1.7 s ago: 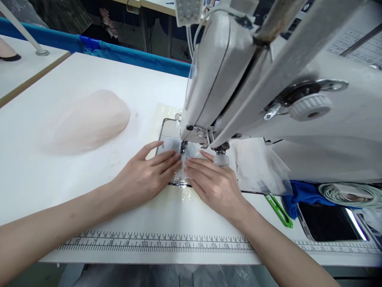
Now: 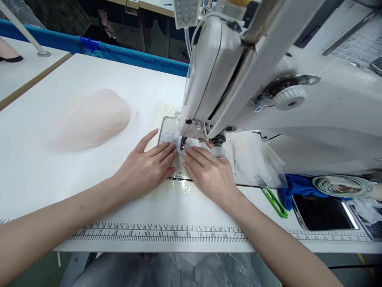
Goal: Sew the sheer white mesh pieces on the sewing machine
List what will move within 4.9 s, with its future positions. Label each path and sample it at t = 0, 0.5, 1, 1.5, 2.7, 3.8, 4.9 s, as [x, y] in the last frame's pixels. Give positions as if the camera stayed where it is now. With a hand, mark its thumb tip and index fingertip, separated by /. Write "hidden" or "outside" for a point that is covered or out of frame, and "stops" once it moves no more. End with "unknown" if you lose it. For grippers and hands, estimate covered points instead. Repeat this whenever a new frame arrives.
sheer white mesh piece: [180, 148] [182, 148] [172, 175] [136, 177] [175, 192] [181, 194] [180, 198]
left hand: [177, 165]/[180, 152] [177, 157]/[182, 145] [176, 181]/[178, 178] [141, 147]/[133, 149] [173, 176]/[168, 170] [175, 173]/[181, 174] [172, 176]/[176, 178]
right hand: [187, 162]/[184, 155] [190, 160]/[191, 156] [187, 179]/[172, 174] [173, 197]/[164, 191] [180, 175]/[178, 177] [190, 178]/[185, 173] [191, 178]/[185, 178]

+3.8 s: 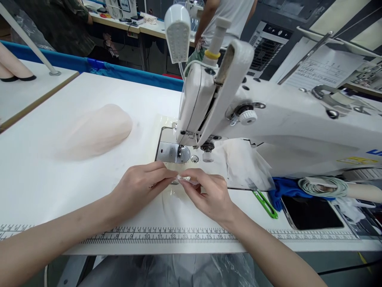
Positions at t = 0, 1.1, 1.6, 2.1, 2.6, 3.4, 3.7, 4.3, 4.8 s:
sheer white mesh piece: [178, 195] [177, 198] [177, 203] [176, 221] [177, 184] [181, 177] [181, 174] [182, 170] [182, 166]
left hand: [173, 176]/[178, 177] [170, 179]/[174, 181] [175, 184]/[181, 184] [178, 213]/[176, 214] [170, 172]/[174, 168] [175, 173]/[180, 167] [176, 171]/[181, 165] [175, 170]/[183, 163] [177, 170]/[181, 160]
right hand: [186, 181]/[182, 177] [187, 181]/[181, 180] [187, 190]/[185, 195] unknown

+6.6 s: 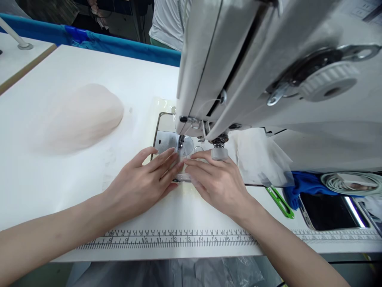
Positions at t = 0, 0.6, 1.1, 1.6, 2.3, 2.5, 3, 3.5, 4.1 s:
sheer white mesh piece: [182, 163] [182, 159] [181, 155] [181, 152] [181, 151] [182, 150] [183, 152] [175, 154] [181, 155]
left hand: [177, 178]/[184, 163] [174, 172]/[184, 158] [174, 171]/[181, 160] [175, 167]/[183, 156] [175, 165]/[182, 151] [176, 165]/[182, 151] [173, 167]/[170, 154] [169, 157]/[173, 141] [179, 173]/[182, 153]
right hand: [194, 169]/[186, 172] [194, 164]/[186, 166] [190, 167]/[183, 160] [191, 163]/[184, 157] [189, 162]/[185, 157] [187, 163]/[188, 154] [212, 154]/[197, 152] [199, 165]/[182, 164] [200, 161]/[185, 154]

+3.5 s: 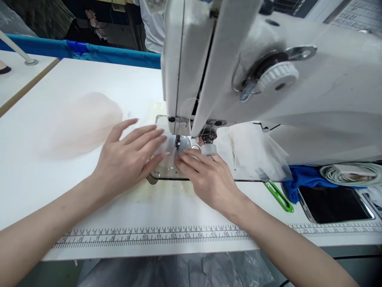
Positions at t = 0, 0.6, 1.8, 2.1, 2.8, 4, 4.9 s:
sheer white mesh piece: [172, 153] [178, 154] [175, 152] [175, 154] [176, 152] [173, 143] [151, 189]
left hand: [166, 156]/[169, 141] [176, 171]/[179, 152] [168, 164]/[176, 160] [168, 168]/[176, 159] [168, 167]/[176, 157] [169, 161]/[175, 149] [150, 150]/[152, 162]
right hand: [195, 163]/[179, 163] [196, 159]/[182, 153] [186, 160]/[179, 157] [185, 167]/[179, 163] [184, 167]/[180, 162] [191, 158]/[180, 151] [181, 168]/[163, 163]

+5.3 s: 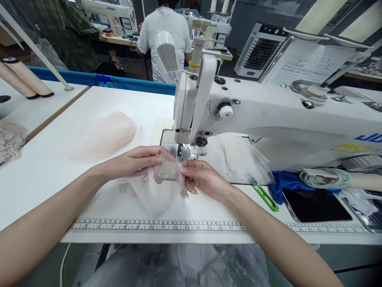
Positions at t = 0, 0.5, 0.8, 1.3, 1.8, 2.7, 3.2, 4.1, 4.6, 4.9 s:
sheer white mesh piece: [158, 185] [155, 182] [153, 183] [149, 188] [149, 194] [165, 195] [165, 195] [154, 190] [93, 182] [78, 130]
left hand: [165, 159]/[172, 163] [163, 160]/[169, 163] [163, 158]/[168, 163] [168, 169]/[168, 172] [174, 171]/[166, 176] [173, 207]/[162, 217] [174, 211]/[168, 212] [159, 181]/[157, 182] [83, 165]/[82, 170] [86, 108]/[92, 112]
right hand: [180, 169]/[179, 176] [179, 178]/[179, 178] [177, 185]/[177, 180] [167, 196]/[175, 195] [164, 199]/[174, 198] [177, 178]/[174, 181] [177, 178]/[172, 179] [170, 184]/[166, 172] [121, 157]/[128, 168] [114, 120]/[119, 123]

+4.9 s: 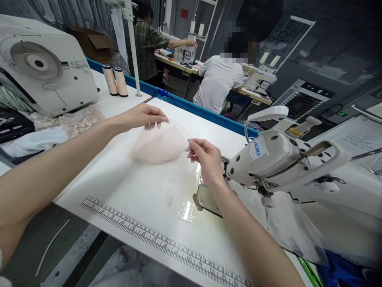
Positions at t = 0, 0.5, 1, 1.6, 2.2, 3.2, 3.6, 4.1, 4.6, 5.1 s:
sheer white mesh piece: hidden hidden [289, 222] [317, 261] [258, 274] [238, 239] [227, 218] [225, 218] [225, 222] [227, 223]
left hand: [168, 123]/[166, 126] [167, 125]/[166, 123] [212, 215]/[214, 210] [288, 245]/[292, 233] [243, 249]/[229, 257] [240, 220]/[227, 217] [226, 204]/[222, 209] [227, 202]/[219, 202] [222, 199]/[222, 202] [225, 199]/[225, 201]
right hand: [190, 142]/[188, 143] [191, 150]/[188, 143] [293, 239]/[281, 218] outside [248, 230]/[276, 258] [239, 210]/[241, 230] [230, 206]/[232, 210] [231, 206]/[230, 207] [237, 208]/[232, 201] [237, 210]/[233, 207]

